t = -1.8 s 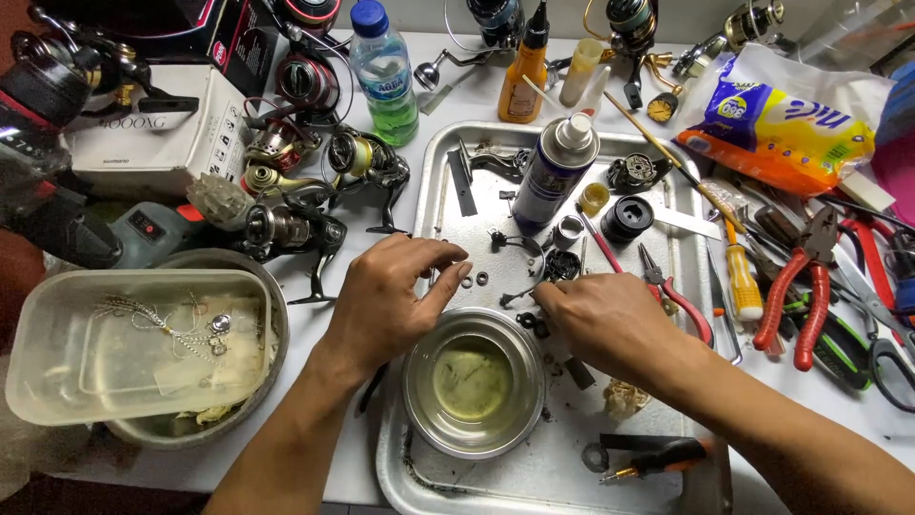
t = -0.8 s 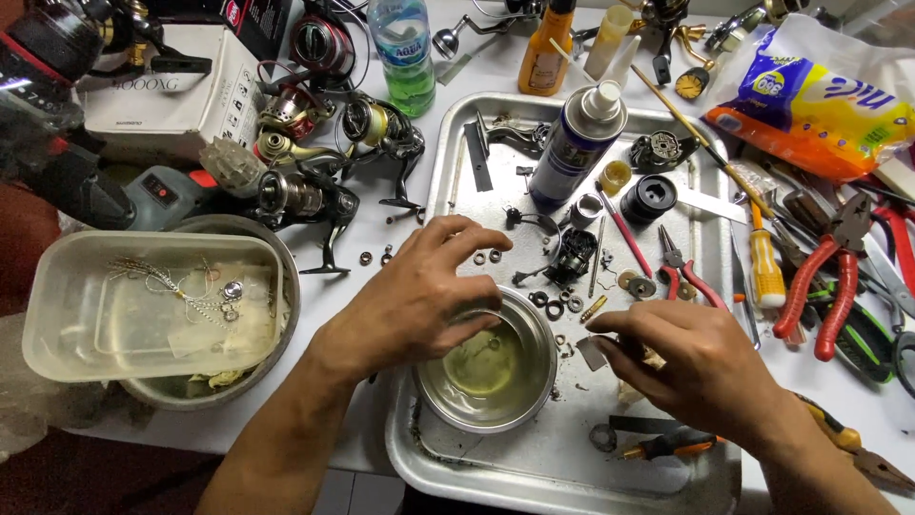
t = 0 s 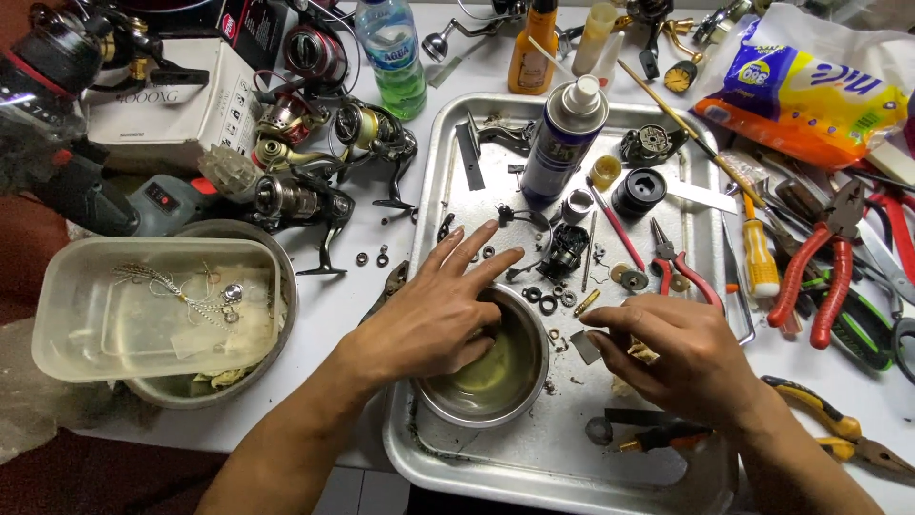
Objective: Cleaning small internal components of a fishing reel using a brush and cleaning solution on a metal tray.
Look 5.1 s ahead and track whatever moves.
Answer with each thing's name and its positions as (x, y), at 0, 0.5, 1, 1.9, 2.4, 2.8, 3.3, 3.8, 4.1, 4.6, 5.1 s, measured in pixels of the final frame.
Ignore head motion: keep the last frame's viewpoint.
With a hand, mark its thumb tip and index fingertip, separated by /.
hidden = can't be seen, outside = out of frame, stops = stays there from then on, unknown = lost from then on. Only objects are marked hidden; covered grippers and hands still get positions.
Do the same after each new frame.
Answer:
tiny metal ball bearing: (500, 336) (521, 334) (515, 320) (480, 303) (482, 302) (484, 304) (492, 309) (497, 312) (495, 307) (502, 316) (506, 322)
left hand: (491, 353)/(484, 338) (516, 338)/(512, 328) (507, 317)/(508, 318) (485, 314)/(488, 245) (481, 307)/(478, 241) (483, 312)/(480, 244) (487, 318)/(489, 249) (496, 321)/(495, 248) (492, 315)/(486, 240) (502, 322)/(501, 244) (505, 327)/(505, 243)
right hand: (589, 340)/(587, 324) (534, 348)/(545, 322) (515, 327)/(522, 317) (501, 379)/(499, 306) (506, 402)/(500, 301) (508, 432)/(506, 297) (517, 435)/(510, 297) (518, 438)/(511, 305) (523, 435)/(516, 306) stops

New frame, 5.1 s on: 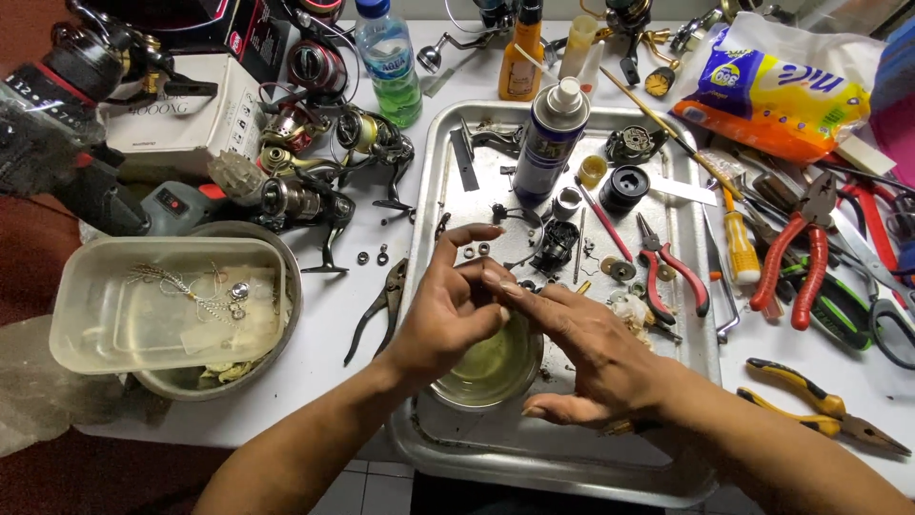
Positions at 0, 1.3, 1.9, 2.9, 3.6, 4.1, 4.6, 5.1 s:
left hand: (502, 312)/(500, 233) (492, 297)/(481, 227) (491, 298)/(474, 223) (492, 304)/(480, 229) (491, 303)/(477, 231) (492, 305)/(480, 231) (478, 309)/(494, 239) (474, 299)/(501, 259)
right hand: (524, 411)/(510, 285) (567, 358)/(532, 279) (582, 343)/(521, 277) (579, 342)/(529, 270) (577, 344)/(520, 276) (578, 344)/(517, 277) (600, 328)/(540, 269) (562, 316)/(535, 265)

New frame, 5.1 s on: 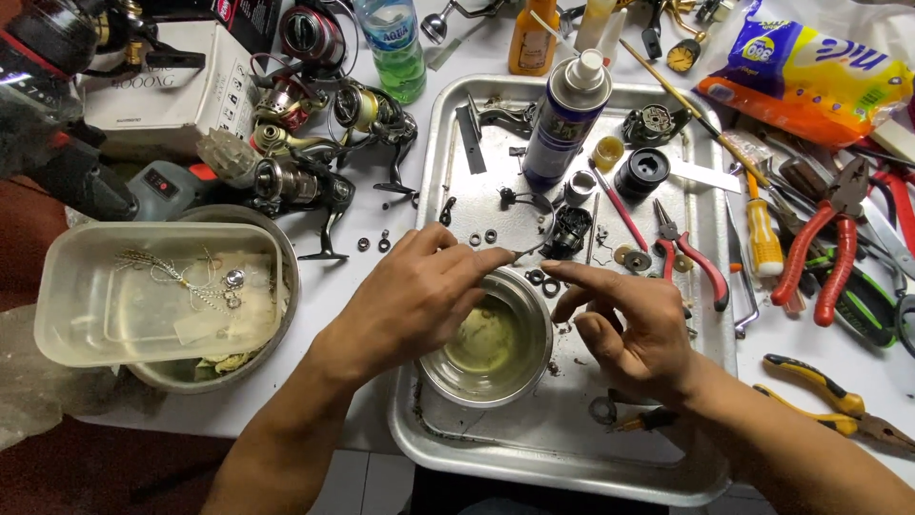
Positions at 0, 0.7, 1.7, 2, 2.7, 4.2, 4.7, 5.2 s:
long wooden-handled paintbrush: (695, 112) (695, 112) (695, 112) (695, 112) (695, 112) (793, 240) (656, 255) (658, 262)
tiny metal ball bearing: hidden hidden (522, 319) (516, 326) hidden hidden (471, 321) (471, 321)
left hand: (480, 291)/(510, 250) (484, 320)/(482, 307) (518, 317)/(518, 313) (509, 335)/(505, 324) (490, 326)/(460, 324) (469, 308)/(482, 248) (473, 319)/(490, 227) (469, 318)/(489, 220)
right hand: (577, 314)/(547, 258) (568, 284)/(547, 262) (527, 325)/(525, 317) (522, 335)/(523, 320) (669, 222)/(675, 200) (814, 224)/(775, 242) (533, 308)/(518, 303) (510, 322)/(503, 303)

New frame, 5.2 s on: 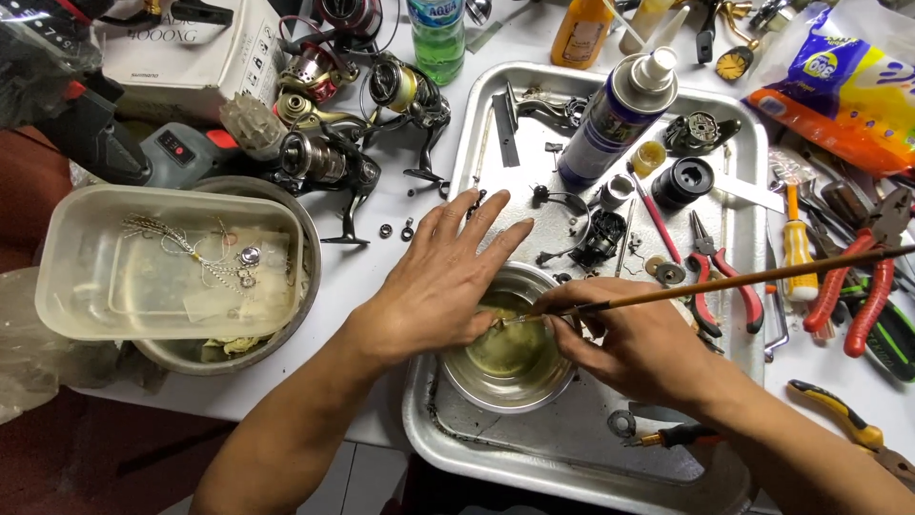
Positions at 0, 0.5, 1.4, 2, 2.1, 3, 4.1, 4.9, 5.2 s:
long wooden-handled paintbrush: (722, 285) (698, 278) (683, 244) (695, 261) (701, 264) (695, 276) (706, 284) (712, 285) (707, 274)

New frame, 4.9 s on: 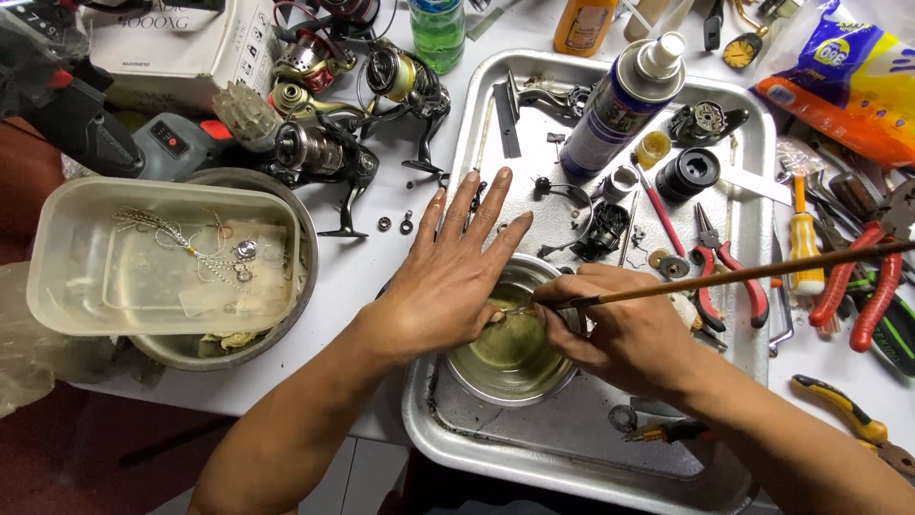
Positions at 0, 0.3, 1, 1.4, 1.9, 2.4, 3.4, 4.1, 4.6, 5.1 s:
long wooden-handled paintbrush: (718, 279) (714, 268) (708, 271) (711, 272) (708, 276) (709, 282) (707, 275) (718, 300) (717, 292) (714, 291)
right hand: (540, 315)/(543, 307) (541, 318)/(539, 310) (540, 326)/(537, 316) (540, 328)/(537, 318) (540, 327)/(537, 317) (539, 328)/(534, 316) (540, 332)/(539, 324) (538, 342)/(532, 326) (540, 329)/(535, 315) (540, 340)/(537, 324)

